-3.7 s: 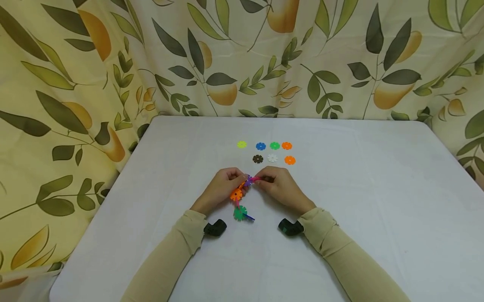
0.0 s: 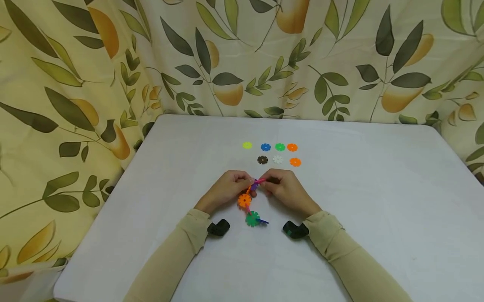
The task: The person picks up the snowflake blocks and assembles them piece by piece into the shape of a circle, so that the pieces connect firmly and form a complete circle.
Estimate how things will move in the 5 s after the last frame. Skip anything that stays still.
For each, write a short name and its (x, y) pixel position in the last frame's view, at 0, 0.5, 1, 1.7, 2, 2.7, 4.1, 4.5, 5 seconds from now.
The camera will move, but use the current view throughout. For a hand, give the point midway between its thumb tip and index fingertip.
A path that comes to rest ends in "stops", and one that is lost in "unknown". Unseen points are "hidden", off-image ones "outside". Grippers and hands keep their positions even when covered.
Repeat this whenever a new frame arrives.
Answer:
orange snowflake block: (295, 162) (295, 162) (295, 162) (295, 162) (295, 162) (297, 165) (265, 178) stops
right hand: (268, 184) (266, 181) (298, 158) (305, 162) (305, 163) (307, 164) (274, 175) stops

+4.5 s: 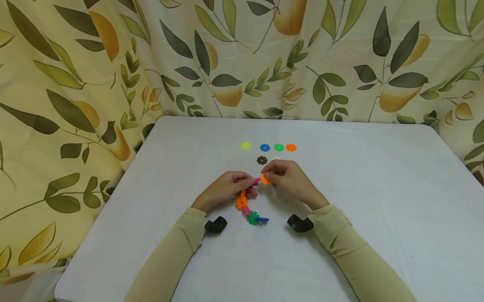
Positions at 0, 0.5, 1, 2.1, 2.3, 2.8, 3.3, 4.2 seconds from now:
pink snowflake block: (256, 181) (255, 182) (255, 182) (255, 179) (254, 179) (253, 181) (247, 181) (244, 180)
orange snowflake block: (265, 179) (263, 180) (262, 181) (262, 176) (261, 175) (260, 177) (255, 176) (249, 175)
white snowflake block: (277, 160) (277, 160) (277, 160) (278, 164) (278, 165) (283, 170) (283, 170) (269, 171)
left hand: (265, 184) (265, 185) (266, 185) (264, 180) (263, 179) (264, 179) (259, 178) (256, 176)
right hand: (272, 175) (270, 176) (268, 176) (283, 169) (285, 169) (290, 171) (290, 170) (276, 174)

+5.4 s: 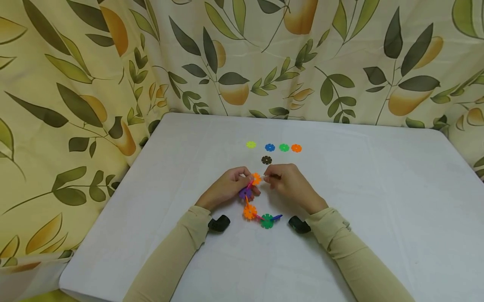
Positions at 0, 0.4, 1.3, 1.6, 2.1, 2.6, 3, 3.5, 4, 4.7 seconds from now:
brown snowflake block: (266, 159) (266, 159) (266, 159) (266, 160) (268, 160) (272, 164) (274, 167) (272, 176) (269, 177) (264, 178)
right hand: (273, 180) (273, 182) (279, 165) (277, 160) (275, 161) (281, 163) (283, 166) (281, 173) (277, 175) (272, 177)

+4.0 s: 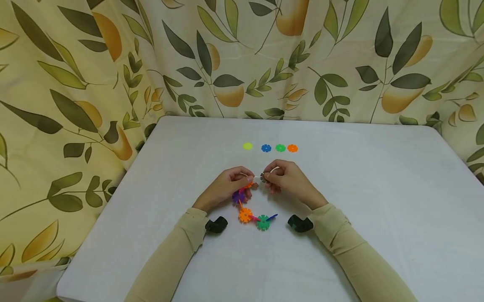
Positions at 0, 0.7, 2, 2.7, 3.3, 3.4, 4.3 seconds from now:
pink snowflake block: (242, 190) (240, 191) (238, 190) (235, 193) stops
orange snowflake block: (247, 185) (246, 186) (243, 184) (240, 186) (240, 186) stops
white snowflake block: (254, 180) (253, 179) (250, 179) (248, 180) stops
brown snowflake block: (265, 177) (260, 179) (258, 176) (254, 177) (253, 177) stops
orange snowflake block: (293, 148) (293, 148) (293, 148) (292, 148) (292, 150) (293, 151) (291, 158)
right hand: (273, 175) (268, 177) (284, 162) (302, 149) (301, 151) (302, 152) (297, 161)

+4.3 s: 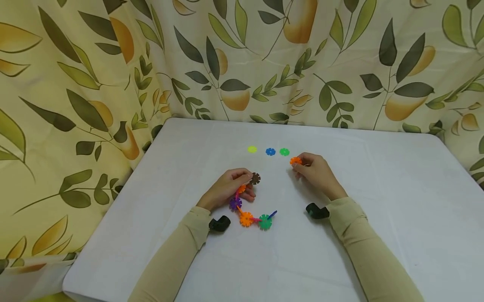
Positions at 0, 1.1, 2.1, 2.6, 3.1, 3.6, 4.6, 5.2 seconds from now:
multicolored snowflake block chain: (246, 219) (249, 221) (251, 224) (251, 225) (252, 225) (253, 224) (252, 225) (261, 226)
pink snowflake block: (237, 195) (238, 197) (238, 200) (239, 200) (239, 200) (240, 200) (240, 201) (245, 203)
orange snowflake block: (296, 162) (268, 177) (263, 181) (262, 182) (263, 180) (263, 180) (263, 182) (262, 176)
right hand: (302, 165) (276, 181) (272, 186) (272, 185) (271, 183) (285, 161) (289, 152) (296, 160)

